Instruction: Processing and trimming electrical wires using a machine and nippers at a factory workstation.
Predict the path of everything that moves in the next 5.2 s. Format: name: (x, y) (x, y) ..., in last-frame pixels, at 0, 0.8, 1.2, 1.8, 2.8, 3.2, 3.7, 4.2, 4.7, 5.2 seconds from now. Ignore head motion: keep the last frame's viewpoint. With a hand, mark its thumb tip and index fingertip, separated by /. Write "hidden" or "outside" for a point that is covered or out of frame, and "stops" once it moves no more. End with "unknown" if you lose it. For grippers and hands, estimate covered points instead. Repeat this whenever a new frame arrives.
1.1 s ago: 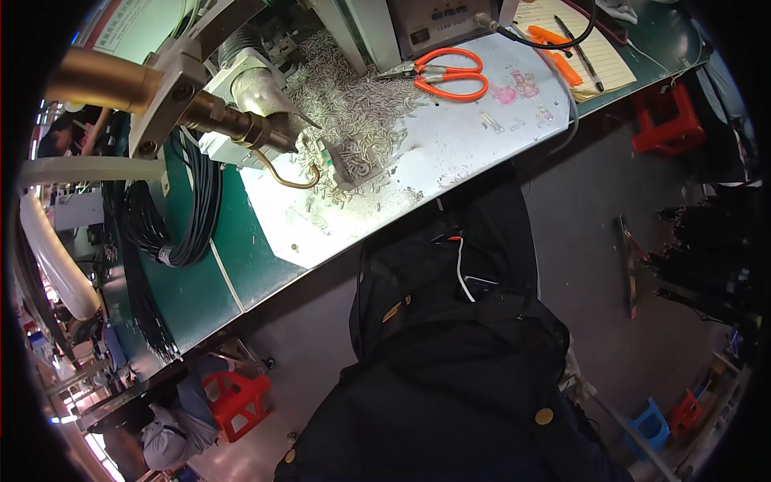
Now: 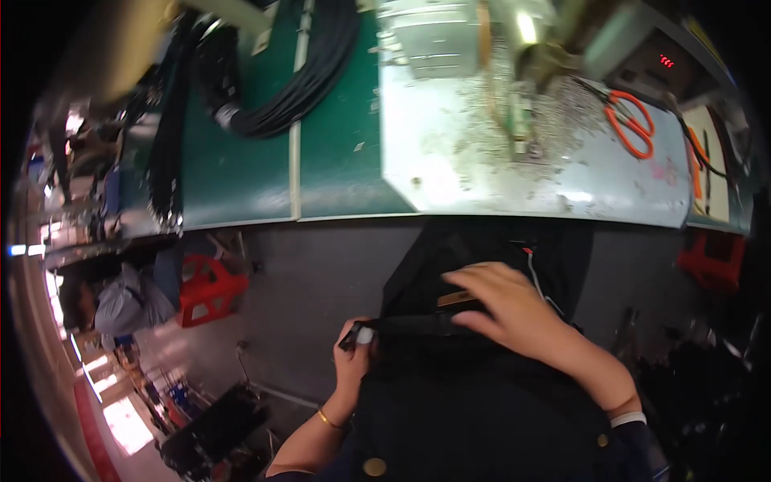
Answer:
left hand: (366, 328)/(369, 324) (308, 250)/(326, 234) (363, 248)/(395, 234) (418, 331)/(417, 309) (352, 315)/(351, 304) (390, 312)/(398, 306) (402, 308)/(419, 300) (411, 307)/(423, 293) (420, 312)/(425, 298) (398, 301)/(411, 303)
right hand: (465, 307)/(458, 277) (470, 269)/(455, 280) (418, 307)/(427, 312) (418, 336)/(428, 333) (470, 269)/(473, 305) (468, 263)/(469, 300) (467, 271)/(469, 307) (455, 304)/(460, 326) (444, 309)/(455, 331) (501, 320)/(502, 304)

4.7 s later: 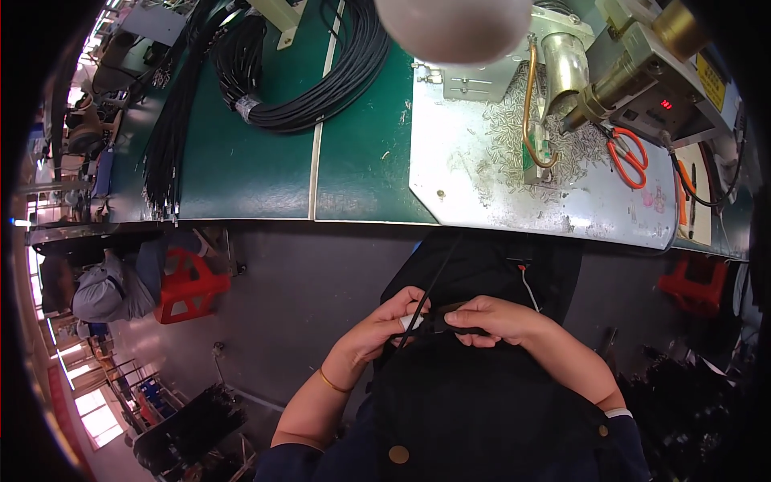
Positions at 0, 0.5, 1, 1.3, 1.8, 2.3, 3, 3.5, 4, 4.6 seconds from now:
black power bank with white cable: (516, 255) (516, 255) (516, 255) (516, 255) (516, 255) (516, 255) (516, 255) (512, 253) (501, 259) (467, 268)
left hand: (424, 319)/(428, 305) (401, 307)/(411, 310) (419, 308)/(422, 294) (400, 285)/(397, 261) (457, 315)/(475, 304) (463, 323)/(482, 316) (455, 299)/(461, 288) (499, 256)/(535, 235) (501, 278)/(506, 230) (482, 297)/(464, 234)
right hand: (447, 317)/(455, 338) (501, 329)/(501, 314) (528, 337)/(528, 323) (554, 348)/(560, 339) (534, 355)/(531, 357) (546, 352)/(540, 349) (554, 369)/(560, 367) (518, 347)/(527, 331) (523, 345)/(536, 328) (507, 354)/(520, 326)

